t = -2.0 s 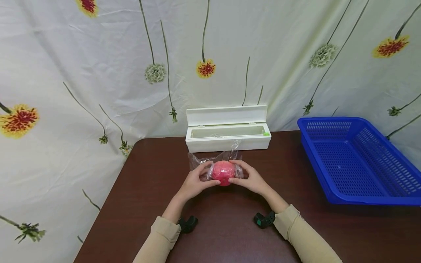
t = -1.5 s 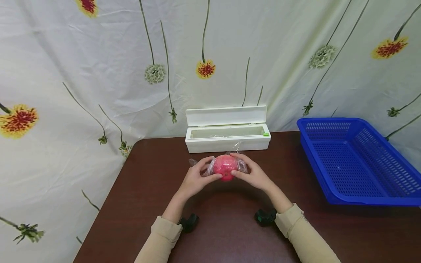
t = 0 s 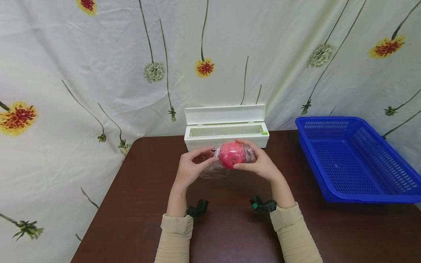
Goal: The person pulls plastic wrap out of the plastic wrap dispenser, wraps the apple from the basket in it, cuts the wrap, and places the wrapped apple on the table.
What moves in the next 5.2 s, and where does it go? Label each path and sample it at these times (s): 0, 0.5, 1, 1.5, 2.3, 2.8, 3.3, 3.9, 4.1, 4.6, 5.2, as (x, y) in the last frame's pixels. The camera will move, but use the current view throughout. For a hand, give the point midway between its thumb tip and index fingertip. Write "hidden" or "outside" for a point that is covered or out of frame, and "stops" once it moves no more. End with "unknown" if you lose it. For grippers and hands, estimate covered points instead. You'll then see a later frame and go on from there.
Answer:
red apple: (232, 155) (233, 157) (234, 158) (235, 158) (236, 159) (237, 160) (237, 159) (240, 159) (239, 159) (231, 158) (226, 159)
clear plastic wrap sheet: (225, 159) (225, 160) (224, 160) (223, 161) (223, 162) (224, 162) (223, 163) (204, 165) (202, 166) (234, 160) (229, 161)
left hand: (207, 154) (208, 154) (198, 151) (197, 148) (198, 151) (196, 147) (196, 143) (230, 150) (229, 150) (223, 147) (211, 144)
right hand: (228, 152) (229, 154) (230, 155) (230, 156) (231, 156) (233, 158) (232, 156) (227, 157) (226, 158) (225, 157) (220, 157)

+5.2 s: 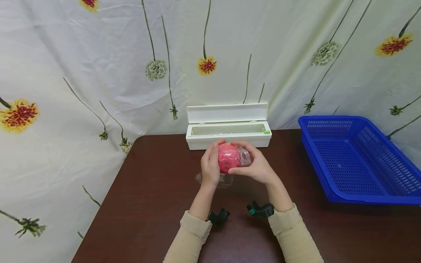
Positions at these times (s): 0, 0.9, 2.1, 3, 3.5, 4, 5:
red apple: (228, 158) (219, 157) (220, 158) (220, 159) (223, 160) (229, 162) (235, 165)
clear plastic wrap sheet: (231, 161) (225, 160) (227, 160) (231, 160) (231, 160) (230, 165) (234, 170)
left hand: (213, 143) (202, 143) (202, 144) (204, 145) (206, 146) (214, 148) (219, 150)
right hand: (222, 156) (235, 146) (235, 155) (249, 147) (253, 139) (228, 145) (229, 142)

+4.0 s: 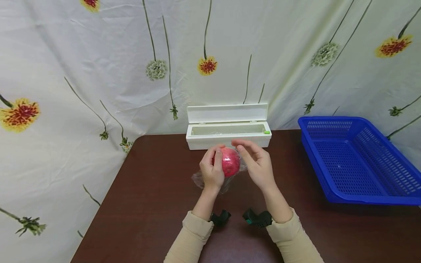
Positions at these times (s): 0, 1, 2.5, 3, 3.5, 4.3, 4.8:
red apple: (229, 162) (235, 165) (235, 166) (238, 166) (243, 165) (239, 156) (235, 153)
clear plastic wrap sheet: (230, 165) (233, 169) (234, 169) (237, 170) (240, 171) (242, 162) (239, 157)
left hand: (214, 148) (219, 150) (218, 151) (224, 150) (230, 151) (228, 151) (221, 147)
right hand: (228, 145) (229, 142) (217, 159) (221, 161) (228, 157) (232, 151) (228, 152)

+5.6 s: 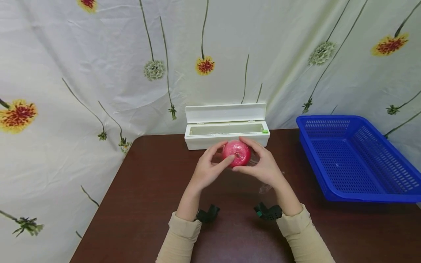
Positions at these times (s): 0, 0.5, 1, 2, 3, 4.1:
red apple: (236, 154) (237, 157) (239, 155) (249, 158) (247, 155) (246, 159)
clear plastic wrap sheet: (239, 156) (239, 159) (240, 158) (249, 159) stops
left hand: (223, 150) (226, 155) (227, 153) (236, 153) (233, 150) (231, 155)
right hand: (229, 153) (229, 155) (231, 146) (249, 140) (243, 147) (234, 156)

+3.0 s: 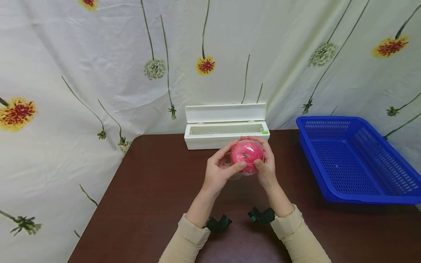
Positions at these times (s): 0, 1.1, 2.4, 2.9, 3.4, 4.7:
red apple: (247, 156) (246, 159) (237, 162) (238, 159) (241, 157) (243, 157)
clear plastic wrap sheet: (247, 158) (247, 161) (239, 161) (240, 159) (245, 157) (246, 157)
left hand: (233, 151) (231, 155) (233, 161) (229, 158) stops
right hand: (243, 147) (234, 157) (224, 160) (225, 156) (233, 151) (234, 148)

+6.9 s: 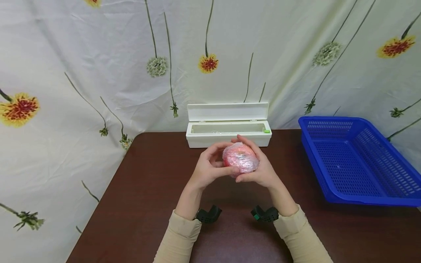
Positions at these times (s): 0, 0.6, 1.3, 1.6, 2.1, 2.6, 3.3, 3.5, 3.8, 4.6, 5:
red apple: (240, 158) (241, 157) (239, 154) (234, 149) (230, 147) (234, 147) (241, 148) (241, 148) (242, 150) (234, 159) (234, 159)
clear plastic wrap sheet: (241, 158) (243, 157) (240, 155) (236, 149) (230, 147) (236, 147) (242, 147) (243, 148) (242, 150) (235, 158) (235, 159)
left hand: (227, 156) (227, 154) (226, 151) (222, 146) (217, 144) (223, 145) (219, 144) (221, 146) (221, 148) (220, 144) (220, 144)
right hand: (229, 155) (236, 149) (236, 146) (232, 148) (230, 151) (232, 149) (239, 148) (240, 148) (238, 150) (229, 158) (228, 159)

